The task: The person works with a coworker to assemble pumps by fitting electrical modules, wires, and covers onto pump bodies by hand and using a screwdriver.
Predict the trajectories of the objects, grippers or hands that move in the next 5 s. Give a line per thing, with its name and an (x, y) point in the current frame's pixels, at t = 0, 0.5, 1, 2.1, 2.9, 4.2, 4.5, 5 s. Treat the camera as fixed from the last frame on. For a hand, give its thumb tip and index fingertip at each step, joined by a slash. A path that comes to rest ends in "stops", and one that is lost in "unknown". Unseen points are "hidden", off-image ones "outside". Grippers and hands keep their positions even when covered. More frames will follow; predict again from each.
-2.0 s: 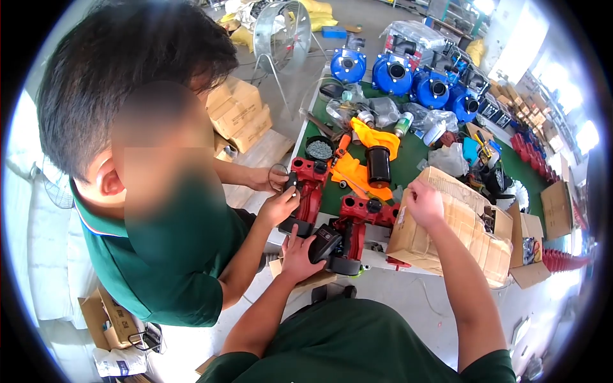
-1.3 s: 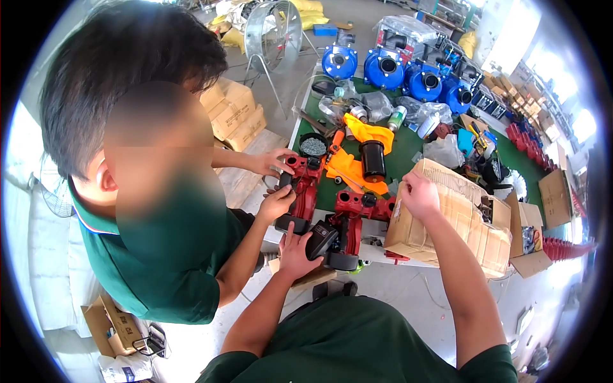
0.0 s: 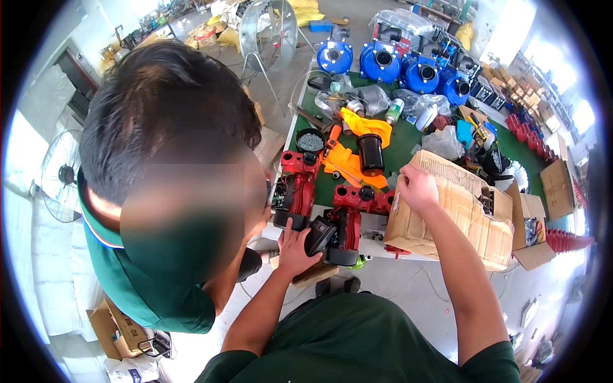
black pump control cover: (319, 236) (319, 235) (320, 235) (355, 226) stops
left hand: (319, 255)/(309, 229) (319, 254)/(309, 229) (319, 254)/(309, 229) (362, 244)/(340, 225) (363, 242)/(348, 223) stops

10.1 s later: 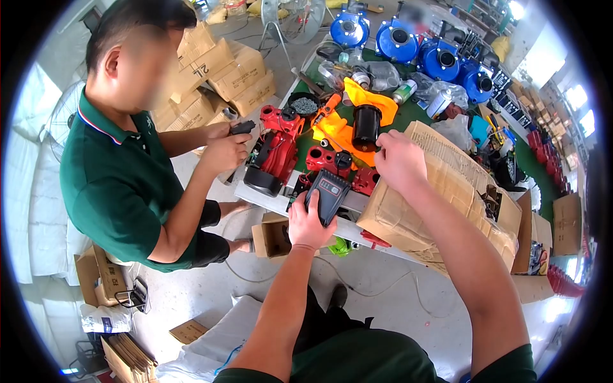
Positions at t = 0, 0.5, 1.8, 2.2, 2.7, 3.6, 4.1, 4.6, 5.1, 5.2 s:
black pump control cover: (328, 196) (327, 197) (343, 170) (346, 172) (351, 175) (345, 174) stops
left hand: (332, 217)/(315, 191) (333, 217)/(315, 191) (287, 125)/(271, 122) (286, 128)/(269, 125) (278, 131)/(271, 127) (245, 129)/(246, 124) (245, 125)/(249, 115) (241, 117)/(248, 117) (244, 121)/(247, 115) (247, 120)/(248, 116)
right hand: (382, 152)/(383, 148) (382, 151)/(382, 146) (352, 175)/(351, 149) (355, 179)/(356, 151) (361, 182)/(361, 152) (358, 179)/(355, 147) stops

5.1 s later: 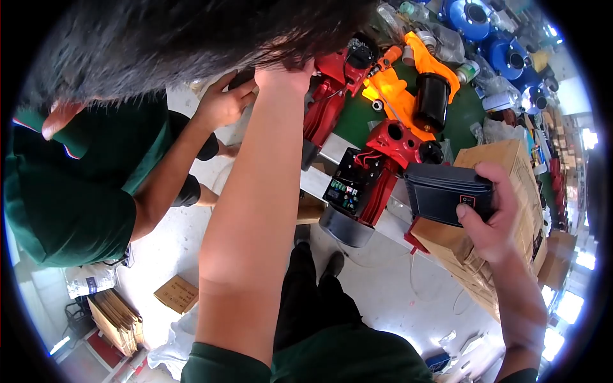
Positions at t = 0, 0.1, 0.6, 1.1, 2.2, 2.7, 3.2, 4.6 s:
left hand: (275, 53)/(281, 44) (280, 52)/(284, 46) (292, 64)/(296, 61) (305, 58)/(303, 55) (310, 56)/(308, 54) (321, 64)/(310, 55) (309, 59)/(311, 52) (313, 55)/(311, 56)

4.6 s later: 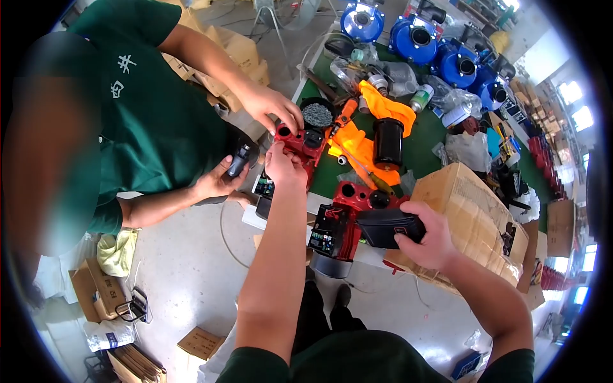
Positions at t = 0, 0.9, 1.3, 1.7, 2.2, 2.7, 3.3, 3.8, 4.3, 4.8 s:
black pump control cover: (391, 228) (389, 229) (389, 228) (405, 193) (370, 118) (371, 126) stops
yellow-handled screwdriver: (371, 174) (371, 174) (371, 174) (371, 174) (371, 174) (369, 173) (355, 193) (294, 233) (397, 234) (384, 148)
left hand: (280, 141)/(279, 142) (275, 141)/(274, 144) (275, 139)/(276, 143) (276, 140)/(278, 141) (275, 142)/(275, 148) (278, 142)/(277, 143) (294, 246)/(291, 244) (271, 291)/(271, 291) (272, 225)/(267, 221) (343, 238)/(339, 233)
right hand: (399, 236)/(402, 209) (400, 236)/(402, 208) (400, 235)/(402, 207) (419, 192)/(424, 158) (367, 144)/(365, 142) (371, 185)/(376, 181) (354, 199)/(349, 190) (291, 243)/(293, 231) (391, 252)/(390, 218) (383, 161)/(385, 143)

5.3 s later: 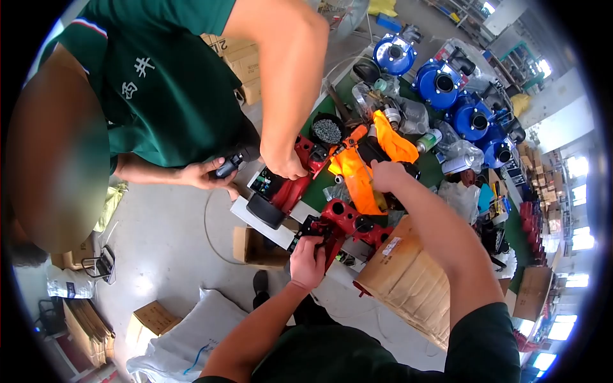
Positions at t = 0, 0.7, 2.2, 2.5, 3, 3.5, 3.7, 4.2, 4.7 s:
left hand: (320, 248)/(321, 240) (297, 241)/(312, 233) (335, 254)/(337, 241) (335, 254)/(334, 242) (335, 254)/(334, 242) (335, 253)/(334, 243) (335, 254)/(333, 247) stops
right hand: (377, 183)/(378, 169) (465, 258)/(469, 248) (451, 298)/(460, 286) stops

